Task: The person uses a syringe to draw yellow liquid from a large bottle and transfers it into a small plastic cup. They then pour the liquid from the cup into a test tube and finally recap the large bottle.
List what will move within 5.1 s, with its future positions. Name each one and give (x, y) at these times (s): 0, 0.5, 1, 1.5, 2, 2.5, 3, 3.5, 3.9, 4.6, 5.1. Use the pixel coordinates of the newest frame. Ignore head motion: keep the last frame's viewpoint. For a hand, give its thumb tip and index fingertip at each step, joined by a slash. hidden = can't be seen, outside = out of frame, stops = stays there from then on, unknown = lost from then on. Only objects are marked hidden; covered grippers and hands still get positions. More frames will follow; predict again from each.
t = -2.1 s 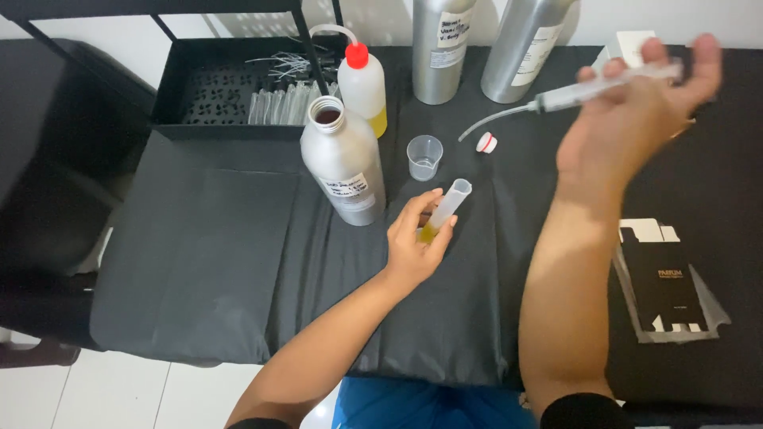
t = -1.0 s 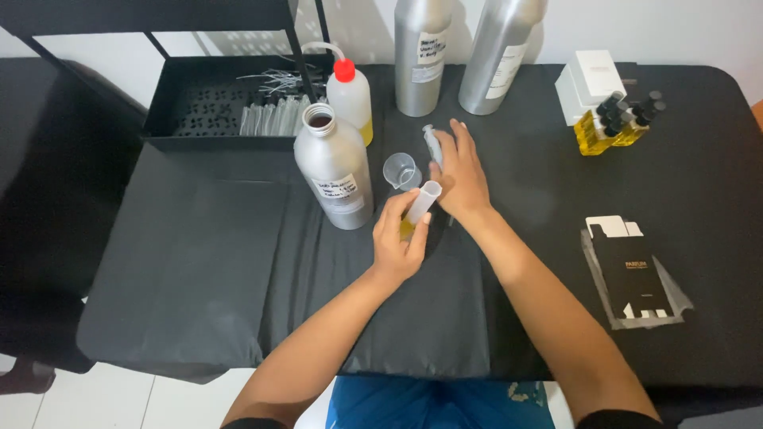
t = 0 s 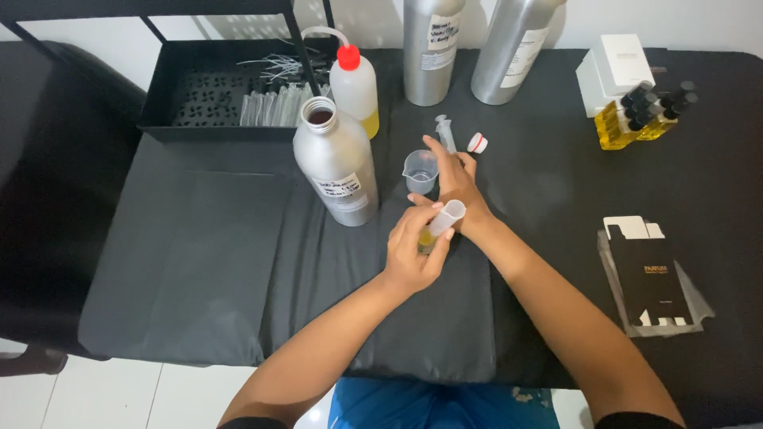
clear plastic graduated cylinder: (440, 223) (444, 213) (467, 197) (475, 181) (460, 189) (477, 191) (487, 187) (481, 190) (477, 202) stops
small clear plastic measuring cup: (420, 172) (420, 172) (420, 172) (420, 172) (437, 183) (433, 191) (437, 199) (440, 206) (445, 208) stops
left hand: (448, 226)/(443, 206) (454, 220)/(432, 189) (437, 228)/(435, 178) (438, 202)/(418, 162) (436, 200)/(426, 200) (446, 208)/(409, 168) (448, 214)/(414, 172) (450, 219)/(415, 184) (454, 220)/(419, 184) (453, 225)/(419, 186) (458, 228)/(423, 186)
right hand: (415, 201)/(426, 141) (434, 237)/(440, 210) (454, 213)/(449, 198) (460, 200)/(456, 189) (450, 208)/(454, 198) (467, 203)/(467, 197) (476, 201)/(472, 190) (476, 202)/(471, 192) (475, 205)/(472, 199) (473, 200)/(472, 195) (475, 200)/(469, 192)

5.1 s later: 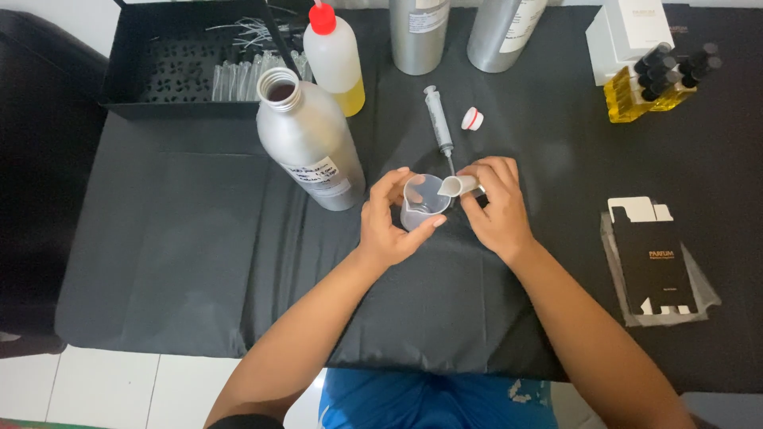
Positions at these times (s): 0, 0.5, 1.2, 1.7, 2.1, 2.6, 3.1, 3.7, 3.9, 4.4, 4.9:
clear plastic graduated cylinder: (463, 186) (464, 182) (467, 181) (466, 177) (468, 179) (480, 174) (492, 172) (495, 172) (493, 173) (496, 164) (498, 164)
small clear plastic measuring cup: (424, 200) (422, 201) (421, 202) (424, 196) (424, 199) (425, 204) (433, 209) (438, 211) (438, 212) (435, 195) (436, 194)
left hand: (444, 217)/(405, 172) (440, 215)/(408, 176) (442, 219)/(416, 180) (442, 213)/(416, 174) (442, 214)/(417, 178) (444, 215)/(419, 177) (452, 223)/(432, 180) (454, 227)/(436, 180) (455, 228)/(438, 181) (451, 215)/(429, 167) (454, 214)/(432, 166)
right hand: (465, 185)/(458, 177) (473, 184)/(462, 174) (474, 185)/(463, 173) (476, 187)/(467, 171) (480, 179)/(472, 168) (496, 168)/(487, 159) (520, 163)/(502, 154) (527, 163)/(503, 154) (526, 156)/(502, 151) (528, 149)/(506, 144) (525, 153)/(506, 139)

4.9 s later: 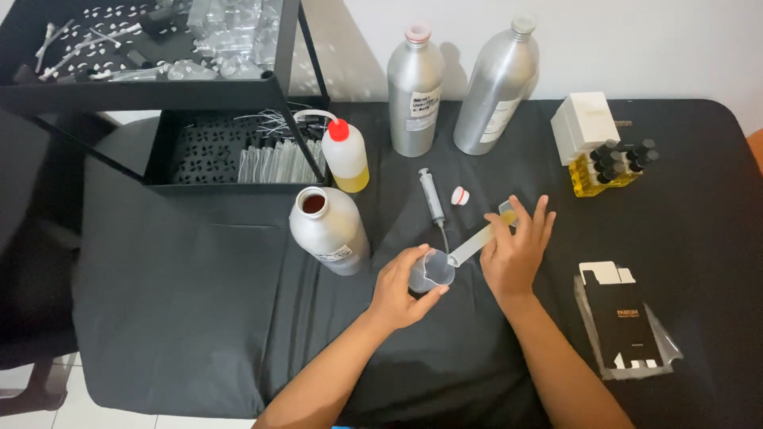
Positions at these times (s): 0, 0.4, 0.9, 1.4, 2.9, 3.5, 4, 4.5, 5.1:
left hand: (446, 287)/(427, 248) (444, 287)/(425, 246) (446, 288)/(428, 249) (444, 289)/(426, 254) (433, 280)/(419, 250) (434, 279)/(426, 248) (431, 279)/(427, 262) (435, 285)/(438, 260) (437, 283)/(438, 261)
right hand: (504, 231)/(487, 219) (502, 230)/(486, 218) (501, 230)/(487, 219) (497, 230)/(483, 221) (502, 237)/(481, 222) (496, 239)/(483, 230) (499, 243)/(484, 237) (509, 236)/(490, 230) (507, 232)/(487, 227)

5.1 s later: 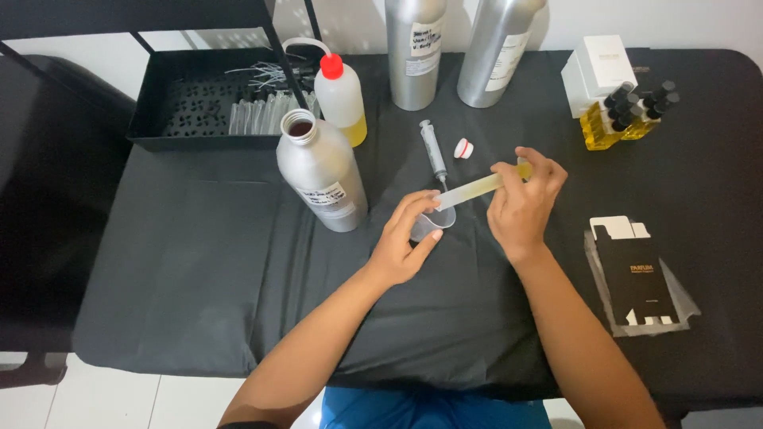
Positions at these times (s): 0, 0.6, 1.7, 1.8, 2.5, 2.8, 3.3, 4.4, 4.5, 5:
small clear plastic measuring cup: (433, 217) (434, 214) (434, 217) (434, 217) (433, 217) (431, 216) (421, 208) stops
left hand: (439, 226)/(440, 202) (438, 224)/(434, 212) (442, 228)/(438, 205) (442, 228)/(437, 205) (440, 227)/(436, 205) (438, 225)/(436, 204) (430, 221)/(414, 185) (429, 219)/(411, 182) stops

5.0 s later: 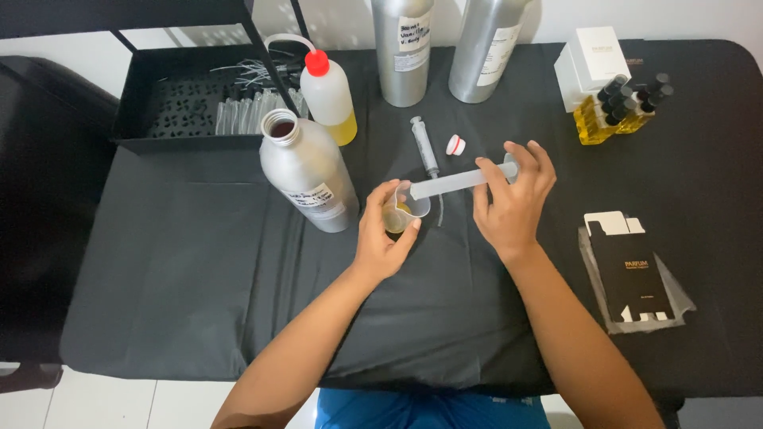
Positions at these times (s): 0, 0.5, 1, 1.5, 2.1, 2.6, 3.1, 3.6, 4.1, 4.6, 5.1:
clear plastic graduated cylinder: (461, 180) (461, 181) (461, 180) (462, 178) (461, 175) (462, 172) (467, 167) (470, 165) (462, 176) (459, 175) (453, 181)
small clear plastic measuring cup: (407, 207) (406, 207) (405, 208) (408, 209) (407, 208) (402, 207) (397, 203) (397, 204) (395, 201) (393, 195) (392, 196)
left hand: (418, 219)/(397, 182) (419, 217)/(398, 184) (419, 218)/(397, 183) (421, 218)/(398, 179) (421, 217)/(391, 174) (416, 215)/(381, 172) (411, 213)/(374, 172) (406, 218)/(382, 177) (403, 215)/(383, 174) stops
right hand: (492, 175)/(477, 162) (489, 173)/(477, 164) (487, 173)/(476, 158) (486, 172)/(474, 158) (483, 173)/(475, 159) (476, 176)/(475, 158) (481, 175)/(480, 157) (480, 176)/(481, 161) (478, 182)/(473, 166) (479, 186)/(474, 172) (468, 191)/(465, 183)

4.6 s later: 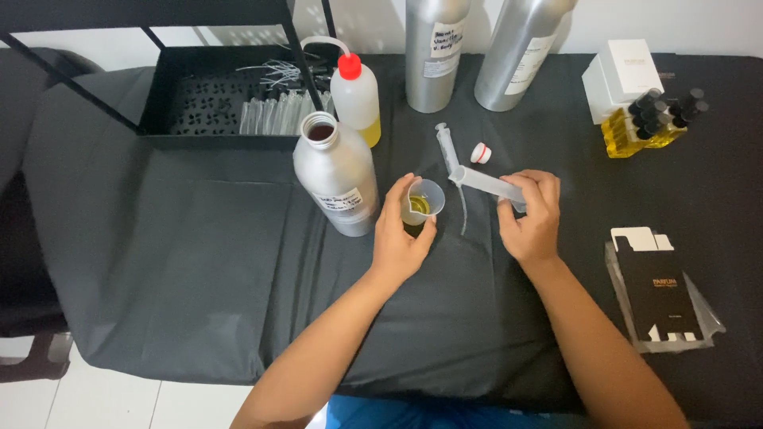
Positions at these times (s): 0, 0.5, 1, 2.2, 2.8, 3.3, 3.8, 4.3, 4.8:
clear plastic graduated cylinder: (488, 184) (480, 188) (497, 184) (459, 157) (451, 134) (429, 125) (427, 126) stops
right hand: (507, 195)/(504, 181) (495, 200)/(493, 192) (487, 194)/(498, 198) (459, 184)/(474, 186) (439, 155)/(444, 148) (415, 147)/(433, 114) (421, 148)/(435, 116) (459, 161)/(471, 105) (470, 158)/(474, 147)

